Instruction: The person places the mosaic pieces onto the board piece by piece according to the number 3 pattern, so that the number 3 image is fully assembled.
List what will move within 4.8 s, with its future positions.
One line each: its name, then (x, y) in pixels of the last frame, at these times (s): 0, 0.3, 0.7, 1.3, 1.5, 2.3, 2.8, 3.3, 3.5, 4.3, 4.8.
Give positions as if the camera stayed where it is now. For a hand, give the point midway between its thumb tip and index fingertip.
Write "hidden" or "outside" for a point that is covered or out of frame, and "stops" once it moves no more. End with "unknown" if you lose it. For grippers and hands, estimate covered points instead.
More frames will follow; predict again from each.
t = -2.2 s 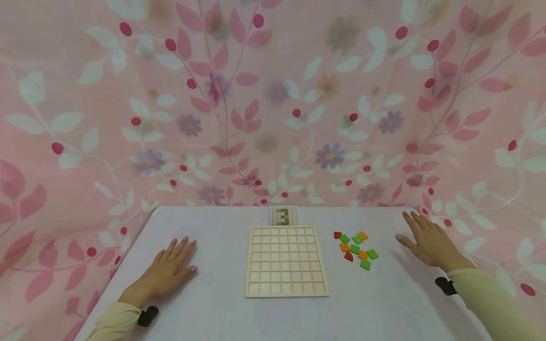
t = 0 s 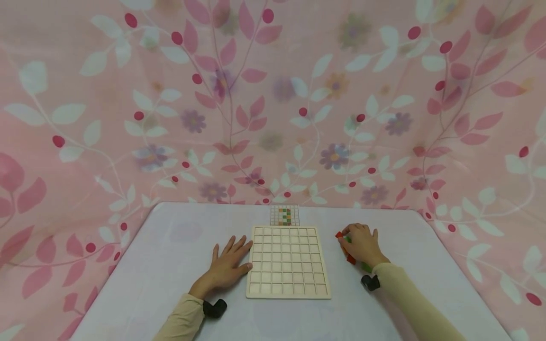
red mosaic piece: (339, 235) (337, 234) (337, 235) (332, 233) (326, 232) (312, 231) (302, 233) (297, 236) stops
right hand: (340, 238) (338, 239) (337, 238) (332, 235) (326, 234) (312, 234) (301, 236) (296, 238) (294, 239) stops

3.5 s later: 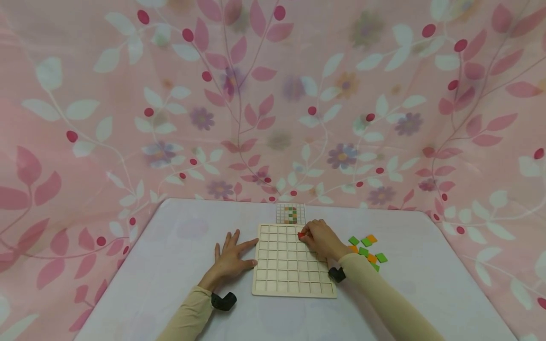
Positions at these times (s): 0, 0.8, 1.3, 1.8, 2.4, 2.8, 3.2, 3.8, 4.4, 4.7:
right hand: (300, 238) (299, 240) (299, 242) (299, 242) (299, 241) (306, 235) (339, 236) (356, 245) (351, 241) (352, 242)

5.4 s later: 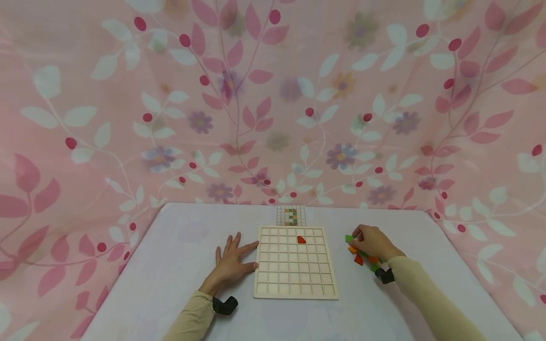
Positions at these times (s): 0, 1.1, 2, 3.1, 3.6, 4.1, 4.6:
green square mosaic piece: (349, 239) (334, 233) (306, 231) (291, 239) stops
right hand: (351, 243) (336, 237) (309, 234) (293, 241) (293, 241) (293, 240) (300, 234)

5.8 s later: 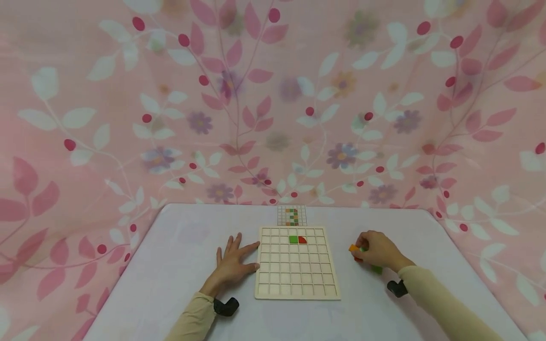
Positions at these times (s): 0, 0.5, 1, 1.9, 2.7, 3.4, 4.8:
orange square mosaic piece: (353, 248) (346, 249) (345, 249) (331, 236) (297, 229) (284, 235) (284, 239)
right hand: (354, 254) (347, 253) (346, 253) (333, 238) (299, 232) (288, 235) (284, 241)

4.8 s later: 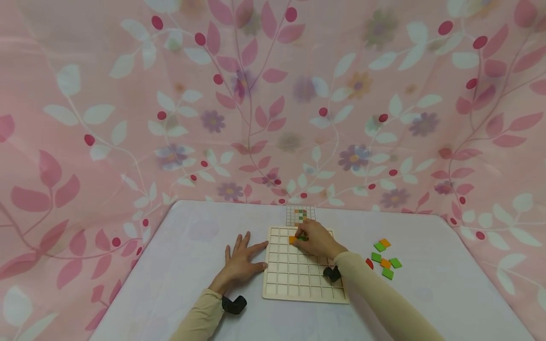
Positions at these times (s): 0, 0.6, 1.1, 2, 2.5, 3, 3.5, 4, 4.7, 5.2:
orange square mosaic piece: (385, 242) (385, 242) (385, 242) (385, 242) (385, 242) (385, 242) (385, 242) hidden hidden (395, 249)
right hand: (292, 242) (292, 243) (293, 243) (293, 243) (291, 243) (291, 242) (308, 235) (340, 231) (368, 243) (384, 252)

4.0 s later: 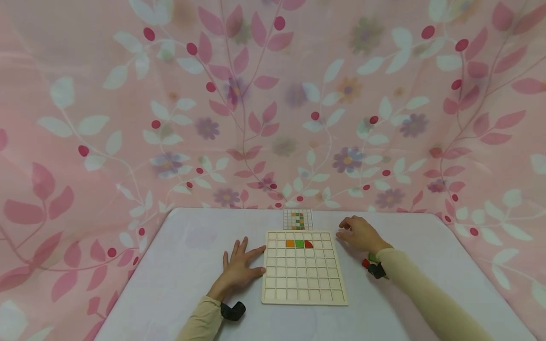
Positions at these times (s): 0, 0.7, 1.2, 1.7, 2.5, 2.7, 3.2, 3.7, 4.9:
green square mosaic piece: (376, 247) (376, 247) (376, 247) (376, 248) (376, 248) (374, 247) (360, 241) (339, 241) (311, 252)
right hand: (337, 233) (364, 244) (381, 252) (375, 251) (377, 252) (375, 251) (360, 245) (339, 244) (312, 254)

